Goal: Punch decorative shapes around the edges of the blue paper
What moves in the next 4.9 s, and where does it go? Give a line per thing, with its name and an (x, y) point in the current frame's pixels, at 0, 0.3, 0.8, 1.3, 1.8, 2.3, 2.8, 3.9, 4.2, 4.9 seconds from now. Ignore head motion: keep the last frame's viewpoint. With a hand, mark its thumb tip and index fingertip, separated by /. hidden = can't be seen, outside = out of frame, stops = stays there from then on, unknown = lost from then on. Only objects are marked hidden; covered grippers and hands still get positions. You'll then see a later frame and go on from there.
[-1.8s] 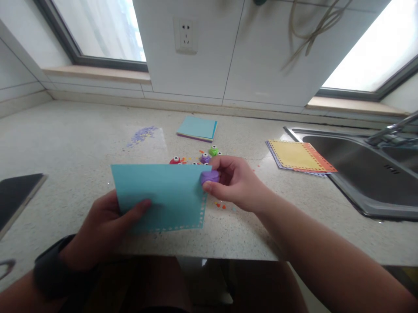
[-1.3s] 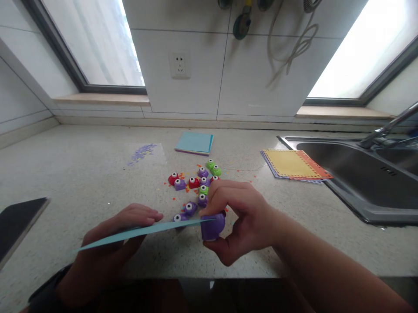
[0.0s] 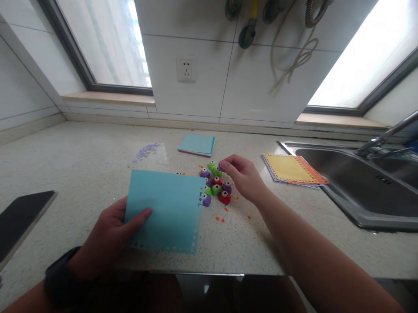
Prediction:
blue paper sheet with punched edges: (165, 211) (163, 210) (166, 215) (163, 217) (157, 216) (138, 188) (140, 194) (135, 181) stops
left hand: (150, 210)/(152, 201) (149, 207)/(153, 197) (152, 207)/(158, 197) (152, 208)/(158, 200) (147, 209)/(157, 199) (126, 188)/(132, 179) (128, 192)/(137, 181) (123, 182)/(128, 174) stops
right hand: (221, 162)/(221, 169) (221, 166)/(220, 169) (221, 174)/(229, 186) (222, 176)/(224, 182) (232, 178)/(230, 177) (245, 181)/(239, 176) (244, 182)/(239, 177) (225, 181)/(220, 176) (183, 235)/(179, 204) (232, 201)/(226, 188)

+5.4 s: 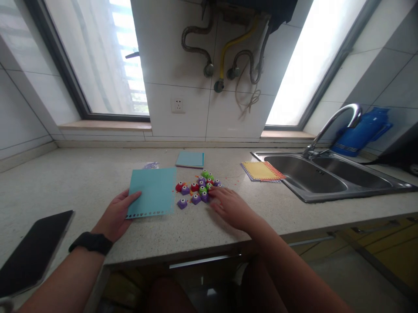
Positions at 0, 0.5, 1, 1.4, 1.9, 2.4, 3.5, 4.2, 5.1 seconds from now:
blue paper sheet with punched edges: (152, 192) (153, 192) (155, 194) (159, 197) (166, 200) (166, 196) (167, 199) stops
purple craft punch: hidden hidden (216, 187) (214, 167) (204, 166) (204, 165) (200, 173) (199, 175) (196, 179)
left hand: (145, 194)/(145, 188) (146, 194)/(146, 187) (148, 195)/(148, 188) (152, 195)/(151, 188) (156, 195)/(155, 190) (155, 194)/(153, 192) (158, 197)/(156, 194) stops
right hand: (212, 204)/(206, 194) (224, 188)/(222, 184) (218, 193)/(215, 186) (215, 173)/(216, 164) (206, 161)/(209, 162) (206, 166)/(205, 164) (199, 174)/(199, 173) (198, 175)/(197, 174) (195, 179)/(193, 182)

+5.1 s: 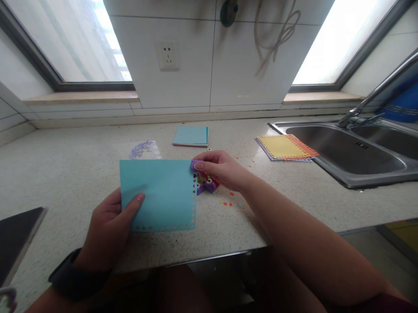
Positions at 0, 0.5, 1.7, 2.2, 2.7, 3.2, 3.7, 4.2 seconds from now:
right hand: (193, 165)/(192, 169) (194, 165)/(194, 171) (193, 166)/(195, 172) (194, 165)/(195, 172) (194, 165)/(195, 172) (193, 166)/(195, 173) (191, 167)/(194, 174) (191, 169)/(199, 173)

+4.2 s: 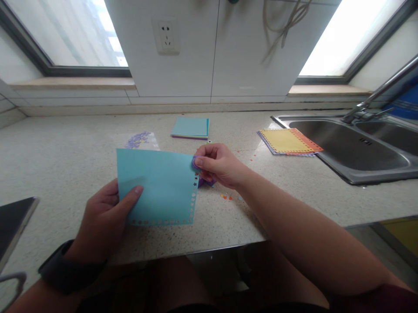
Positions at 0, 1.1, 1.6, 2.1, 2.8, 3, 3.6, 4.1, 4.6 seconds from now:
blue paper sheet with punched edges: (158, 187) (159, 186) (159, 183) (164, 203) (176, 191) (184, 148) (178, 137) (174, 145) (174, 146)
purple craft punch: (197, 163) (222, 146) (227, 156) (227, 157) hidden hidden hidden hidden hidden
left hand: (144, 186)/(144, 179) (141, 184)/(142, 176) (142, 182)/(144, 173) (146, 188)/(150, 178) (129, 156)/(135, 146) (97, 140)/(112, 142) (162, 166)/(169, 172) (164, 168)/(164, 178) (162, 168)/(165, 177)
right hand: (191, 160)/(199, 165) (216, 140)/(218, 146) (227, 147)/(230, 154) (231, 144)/(233, 150) (202, 168)/(211, 172) (213, 139)/(216, 150) (196, 153)/(201, 159) (200, 150)/(202, 153) (198, 153)/(202, 154)

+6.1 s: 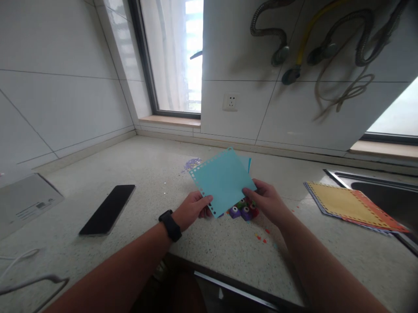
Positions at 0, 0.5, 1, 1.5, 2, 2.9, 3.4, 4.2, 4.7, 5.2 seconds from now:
blue paper sheet with punched edges: (223, 182) (212, 178) (204, 175) (203, 173) (198, 177) (193, 180) stops
green craft punch: (241, 205) (241, 205) (241, 204) (253, 177) (260, 180) (251, 191) (251, 191) (249, 190) stops
left hand: (213, 197)/(211, 210) (213, 195)/(210, 210) (214, 197)/(212, 208) (213, 194)/(213, 200) (212, 194)/(211, 204) (210, 194)/(210, 206) stops
right hand: (243, 191)/(244, 192) (246, 192)/(247, 195) (242, 203)/(243, 203) (259, 180)/(261, 178) (256, 189)/(266, 174) (247, 204)/(258, 187) (247, 204)/(258, 187) (245, 203)/(255, 187) stops

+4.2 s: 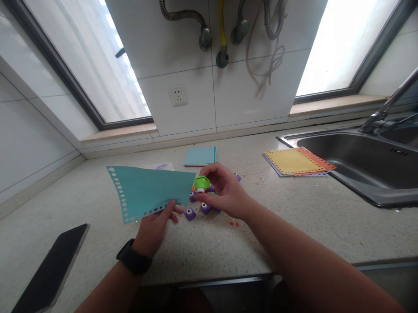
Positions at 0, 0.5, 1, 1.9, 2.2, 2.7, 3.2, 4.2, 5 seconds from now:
blue paper sheet with punched edges: (151, 190) (150, 190) (151, 189) (152, 189) (152, 190) (157, 184) (158, 182) (161, 181) (163, 181)
green craft punch: (202, 183) (201, 185) (201, 186) (201, 184) (201, 183) (197, 185) (194, 192) (189, 198) (186, 206)
right hand: (196, 200)/(204, 179) (195, 201)/(203, 180) (195, 202)/(203, 180) (194, 200)/(203, 180) (194, 200)/(204, 180) (191, 196)/(198, 180) (187, 204)/(194, 190) (186, 200)/(193, 204) (184, 205)/(190, 210)

